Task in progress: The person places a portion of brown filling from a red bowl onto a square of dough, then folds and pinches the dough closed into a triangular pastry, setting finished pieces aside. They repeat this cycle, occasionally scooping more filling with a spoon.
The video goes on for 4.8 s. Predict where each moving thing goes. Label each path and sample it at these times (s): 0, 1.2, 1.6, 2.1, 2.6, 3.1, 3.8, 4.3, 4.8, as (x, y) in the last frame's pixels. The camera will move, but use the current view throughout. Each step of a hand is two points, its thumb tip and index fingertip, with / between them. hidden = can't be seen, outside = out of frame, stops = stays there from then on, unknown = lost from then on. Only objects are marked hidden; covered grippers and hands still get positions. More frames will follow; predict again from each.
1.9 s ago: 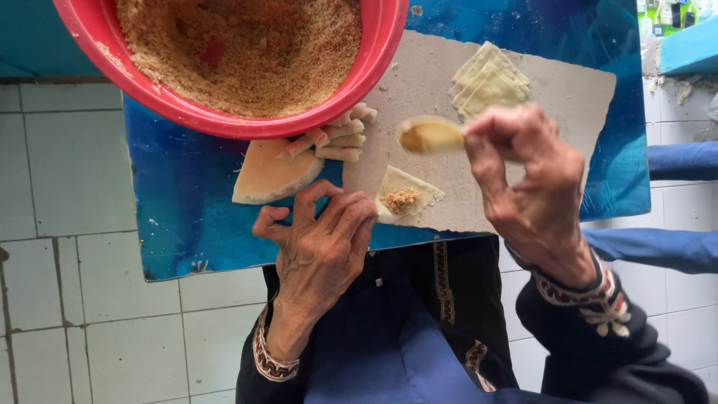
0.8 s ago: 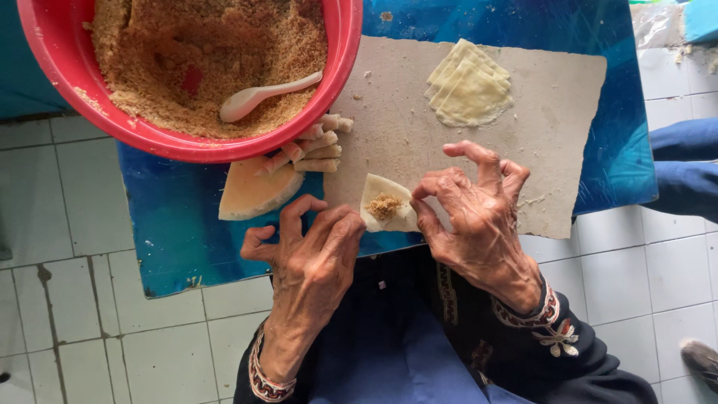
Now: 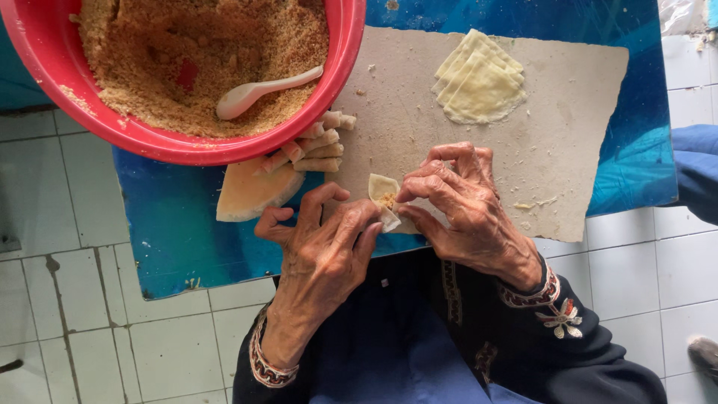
dough wrapper with brown filling: (386, 203) (384, 196) (384, 194) (383, 193) (385, 191) (383, 188) (382, 189) (389, 190) (388, 193)
left hand: (377, 224)/(375, 213) (378, 222)/(378, 203) (378, 215)/(381, 196) (380, 211)/(376, 198) (373, 213)/(378, 199) (376, 209)/(376, 200) (383, 208)/(375, 201) stops
right hand: (401, 213)/(402, 194) (398, 220)/(388, 200) (401, 208)/(387, 196) (400, 211)/(384, 196) (391, 209)/(390, 183) (394, 209)/(394, 195) (404, 199)/(394, 187) (407, 196)/(398, 170) (419, 200)/(396, 187)

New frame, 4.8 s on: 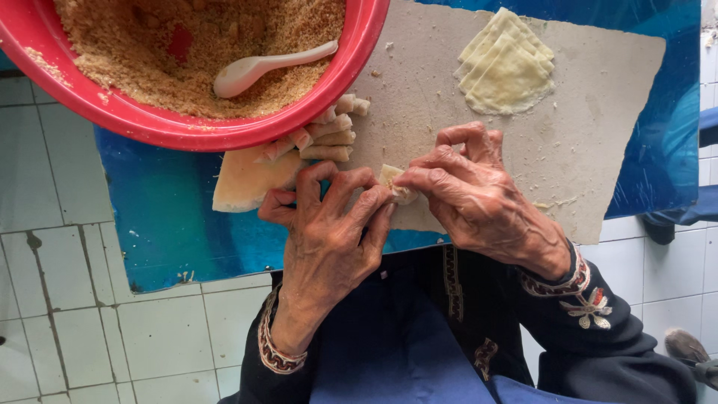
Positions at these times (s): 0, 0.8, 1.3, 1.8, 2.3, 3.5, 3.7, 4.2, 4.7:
dough wrapper with brown filling: (396, 185) (393, 183) (393, 181) (392, 180) (390, 178) (387, 176) stops
left hand: (392, 206)/(386, 194) (390, 207)/(390, 194) (389, 201)/(385, 192) (386, 204)/(381, 188) (388, 199)/(382, 184) (383, 199)/(381, 175) (382, 193)/(377, 170) (378, 192)/(375, 168) (378, 195)/(370, 148)
right hand: (428, 193)/(405, 179) (411, 200)/(401, 179) (409, 198)/(402, 181) (403, 204)/(398, 185) (402, 197)/(401, 180) (393, 190)/(396, 172) (391, 188)/(396, 170) (396, 182)/(398, 165) (389, 183)/(388, 153)

